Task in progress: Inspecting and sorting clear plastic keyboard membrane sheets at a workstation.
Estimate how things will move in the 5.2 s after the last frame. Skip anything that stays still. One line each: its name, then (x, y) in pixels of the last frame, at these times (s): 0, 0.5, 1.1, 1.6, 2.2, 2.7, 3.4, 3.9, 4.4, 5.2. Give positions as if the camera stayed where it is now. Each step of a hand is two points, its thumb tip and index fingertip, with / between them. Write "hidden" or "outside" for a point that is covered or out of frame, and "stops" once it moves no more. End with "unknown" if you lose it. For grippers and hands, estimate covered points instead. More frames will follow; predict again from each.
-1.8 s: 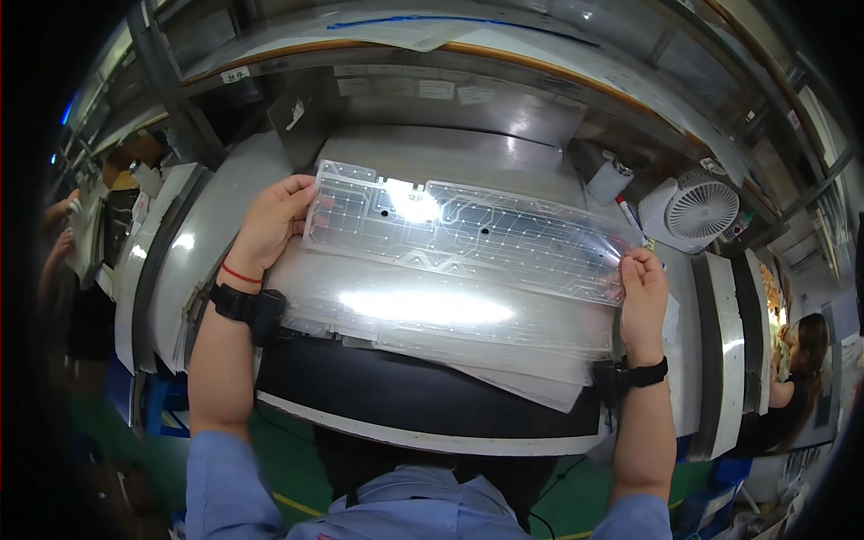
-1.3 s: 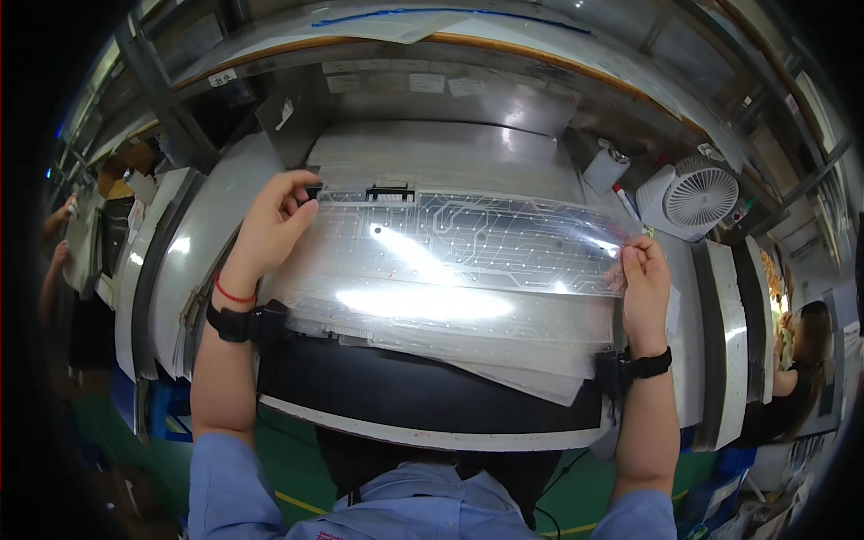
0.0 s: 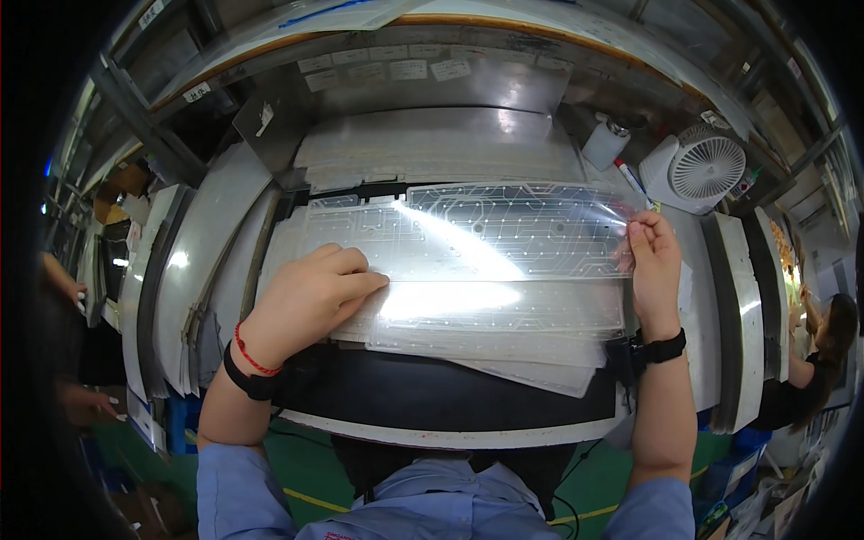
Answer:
clear keyboard membrane sheet: (462, 235) (462, 235) (462, 234) (463, 234) (462, 230) (467, 224) (453, 222) (437, 186) (437, 154) (437, 154)
left hand: (362, 294)/(377, 284) (361, 293)/(376, 283) (364, 291)/(380, 282) (383, 313)/(392, 273) (302, 211)/(309, 219) (275, 175)/(294, 179) (270, 176)/(285, 177) (274, 186)/(281, 183) (263, 180)/(277, 175) (302, 241)/(334, 233)
right hand: (633, 226)/(629, 219) (632, 226)/(628, 217) (632, 224)/(626, 217) (632, 225)/(626, 217) (636, 224)/(632, 217) (638, 224)/(632, 218) (636, 226)/(627, 222) (625, 226)/(624, 209) (596, 253)/(601, 237) (607, 241)/(612, 223)

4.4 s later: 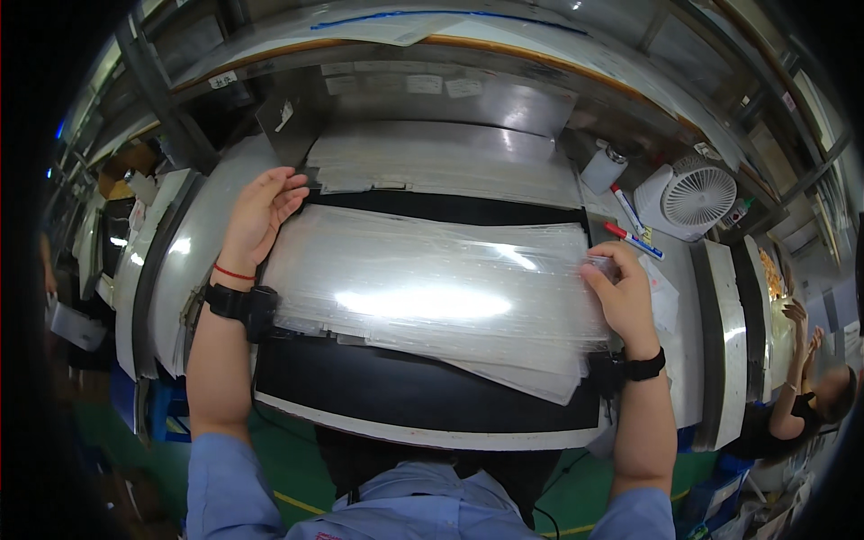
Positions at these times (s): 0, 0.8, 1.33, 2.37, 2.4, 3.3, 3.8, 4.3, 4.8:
clear keyboard membrane sheet: (439, 274) (451, 273) (476, 291) stops
left hand: (279, 174)/(292, 171) (319, 234)/(347, 231) (417, 362)/(432, 339) stops
right hand: (588, 271)/(594, 256) (600, 260)/(605, 243) (502, 346)/(495, 328) (491, 358)/(491, 332) (491, 357)/(491, 332) (497, 362)/(495, 333) (493, 365)/(492, 329) (504, 343)/(516, 331) (490, 358)/(501, 333)

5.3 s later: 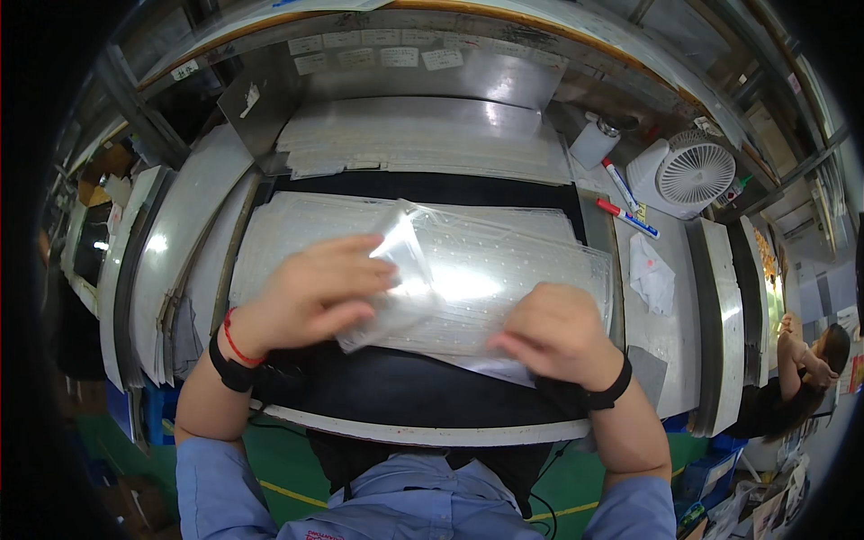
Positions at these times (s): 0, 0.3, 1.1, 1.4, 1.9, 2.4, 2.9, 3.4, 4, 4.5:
clear keyboard membrane sheet: (452, 274) (440, 251) (434, 243) (408, 146) (431, 140) stops
clear keyboard membrane sheet: hidden hidden hidden (416, 267) (420, 256) (426, 251) (432, 237) (424, 217) (411, 237) (410, 245)
left hand: (369, 316)/(383, 286) (254, 163)/(297, 184) (278, 187)/(289, 191) (250, 169)/(266, 160) (267, 172)/(279, 165) (288, 191)/(289, 169) (275, 180)/(288, 184) (259, 167)/(272, 168) (255, 172)/(265, 164) (256, 182)/(264, 170)
right hand: (496, 344)/(513, 330) (632, 240)/(626, 235) (592, 242)/(596, 228) (601, 233)/(604, 222) (586, 259)/(583, 252) (591, 247)/(588, 242) (591, 244)/(588, 229) (599, 233)/(589, 244) (576, 261)/(572, 266) (551, 313)/(554, 310)

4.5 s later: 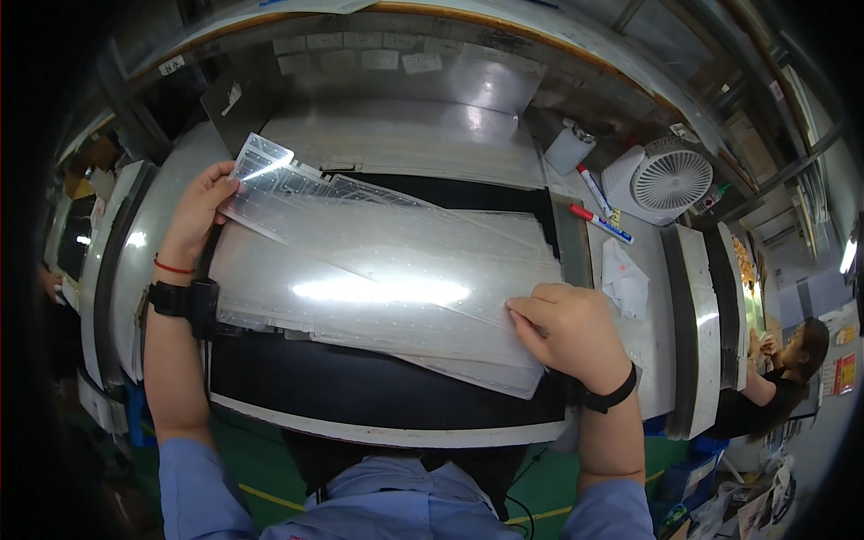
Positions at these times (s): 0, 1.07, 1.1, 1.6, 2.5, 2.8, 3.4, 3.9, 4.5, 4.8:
clear keyboard membrane sheet: (383, 247) (384, 247) (384, 247) (384, 249) (386, 192) (405, 187) (402, 236) (385, 182) (396, 140) (396, 140)
left hand: (234, 181)/(243, 168) (235, 181)/(243, 171) (235, 181)/(243, 171) (235, 181)/(245, 170) (223, 166)/(229, 158) (241, 174)/(251, 163) (250, 177)/(262, 168) (236, 168)/(249, 162) stops
right hand: (520, 316)/(523, 313) (525, 321)/(523, 313) (524, 320)/(523, 313) (524, 322)/(527, 318) (582, 232)/(572, 236) (578, 234)/(569, 239) (576, 243)/(579, 216) (580, 234)/(579, 217) (535, 296)/(536, 266) (548, 270)/(551, 255)

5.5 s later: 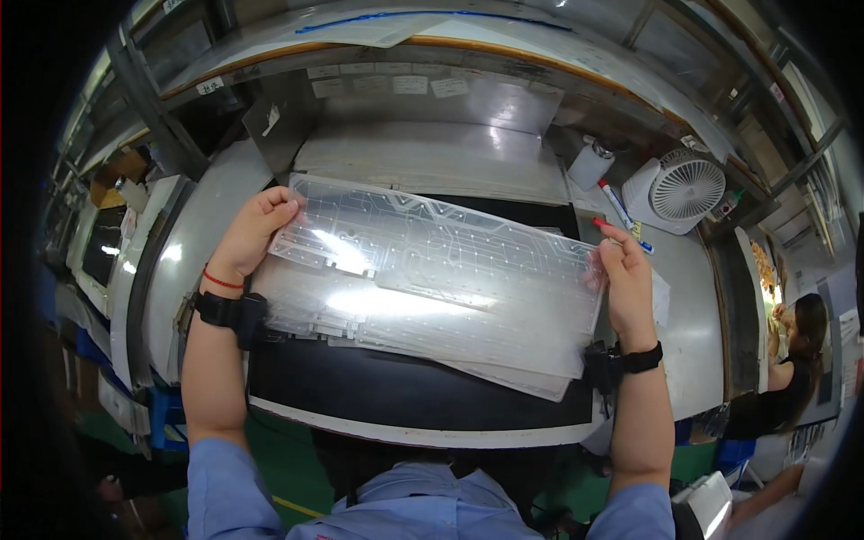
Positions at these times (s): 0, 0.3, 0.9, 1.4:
clear keyboard membrane sheet: (435, 251) (438, 231) (431, 247) (437, 228)
left hand: (296, 203)/(303, 206) (289, 194)/(297, 198) (283, 188)/(294, 192) (280, 186)/(289, 190)
right hand: (606, 243)/(600, 232) (603, 245)/(595, 247) (575, 264)/(578, 261) (587, 255)/(593, 256)

